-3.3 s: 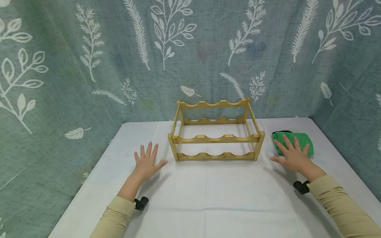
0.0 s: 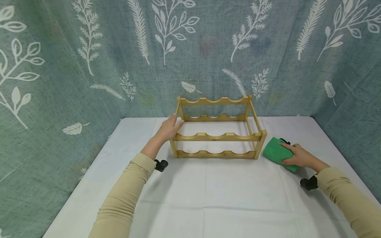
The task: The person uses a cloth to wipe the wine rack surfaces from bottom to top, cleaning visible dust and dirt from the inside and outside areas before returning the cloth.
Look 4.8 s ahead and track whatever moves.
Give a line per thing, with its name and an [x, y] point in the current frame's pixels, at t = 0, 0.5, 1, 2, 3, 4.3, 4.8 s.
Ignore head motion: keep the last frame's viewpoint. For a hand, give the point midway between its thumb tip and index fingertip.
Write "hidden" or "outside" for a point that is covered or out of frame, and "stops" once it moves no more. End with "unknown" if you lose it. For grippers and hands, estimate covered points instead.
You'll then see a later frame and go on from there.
green cloth: [281, 155] [286, 144] [283, 133] [205, 168] [193, 165] [273, 170] [219, 175]
right hand: [273, 152] [280, 140] [276, 129] [198, 167] [187, 166] [266, 170] [212, 174]

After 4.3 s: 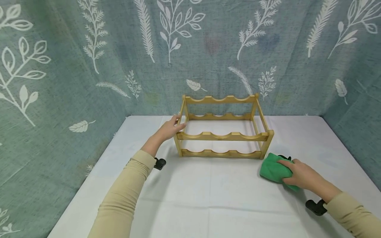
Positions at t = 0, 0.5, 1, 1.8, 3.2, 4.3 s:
green cloth: [279, 171] [224, 176] [185, 166] [232, 167] [273, 163] [244, 150]
right hand: [272, 171] [217, 174] [179, 165] [225, 166] [267, 161] [240, 150]

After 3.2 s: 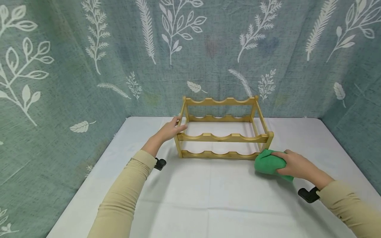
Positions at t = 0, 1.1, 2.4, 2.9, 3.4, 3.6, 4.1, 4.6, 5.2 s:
green cloth: [273, 165] [245, 152] [180, 149] [221, 149] [270, 152] [267, 152] [217, 154] [177, 150] [184, 166]
right hand: [267, 163] [241, 151] [176, 148] [216, 149] [266, 151] [264, 152] [212, 154] [172, 151] [179, 164]

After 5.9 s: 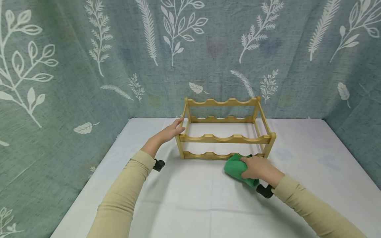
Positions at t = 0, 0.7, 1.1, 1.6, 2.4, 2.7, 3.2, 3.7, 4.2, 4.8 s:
green cloth: [239, 169] [276, 167] [300, 147] [295, 119] [222, 128] [207, 138] [206, 139] [233, 142] [257, 144] [217, 138]
wooden wine rack: [225, 130] [228, 133] [231, 139] [237, 147] stops
left hand: [178, 121] [179, 125] [180, 131] [184, 137] stops
right hand: [235, 166] [268, 164] [291, 143] [290, 114] [215, 126] [200, 136] [199, 138] [225, 141] [250, 141] [209, 136]

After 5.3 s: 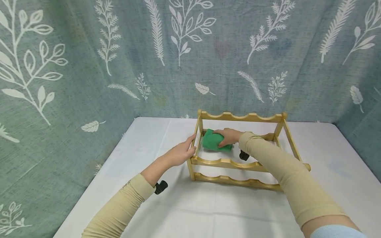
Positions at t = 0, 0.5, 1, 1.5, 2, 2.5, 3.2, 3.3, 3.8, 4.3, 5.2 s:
green cloth: [215, 141] [242, 144] [238, 141] [211, 120] [210, 120] [218, 123] [215, 127] [216, 127] [238, 127] [259, 126] [281, 102]
right hand: [208, 139] [232, 142] [228, 139] [205, 123] [205, 120] [211, 126] [211, 127] [213, 128] [235, 127] [254, 122] [276, 100]

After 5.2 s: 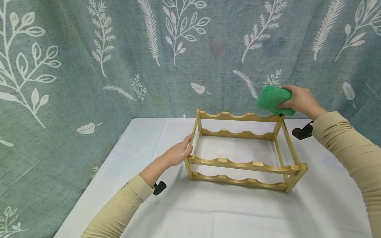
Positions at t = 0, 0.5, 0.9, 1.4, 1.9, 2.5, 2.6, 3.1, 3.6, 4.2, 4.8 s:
green cloth: [275, 100] [265, 132] [263, 126] [237, 123] [263, 119] [285, 105] [287, 114] [286, 122] [288, 130] [281, 149] [292, 117]
wooden wine rack: [242, 150] [242, 151] [241, 149] [239, 147] [240, 147] [240, 147] [240, 147] [241, 147] [234, 148] [227, 149] [226, 149]
left hand: [187, 139] [186, 139] [186, 139] [185, 139] [186, 139] [186, 139] [186, 139] [185, 144] [177, 139] [168, 122] [200, 144]
right hand: [270, 98] [258, 125] [258, 120] [234, 119] [258, 115] [280, 102] [282, 109] [280, 120] [282, 128] [275, 148] [288, 116]

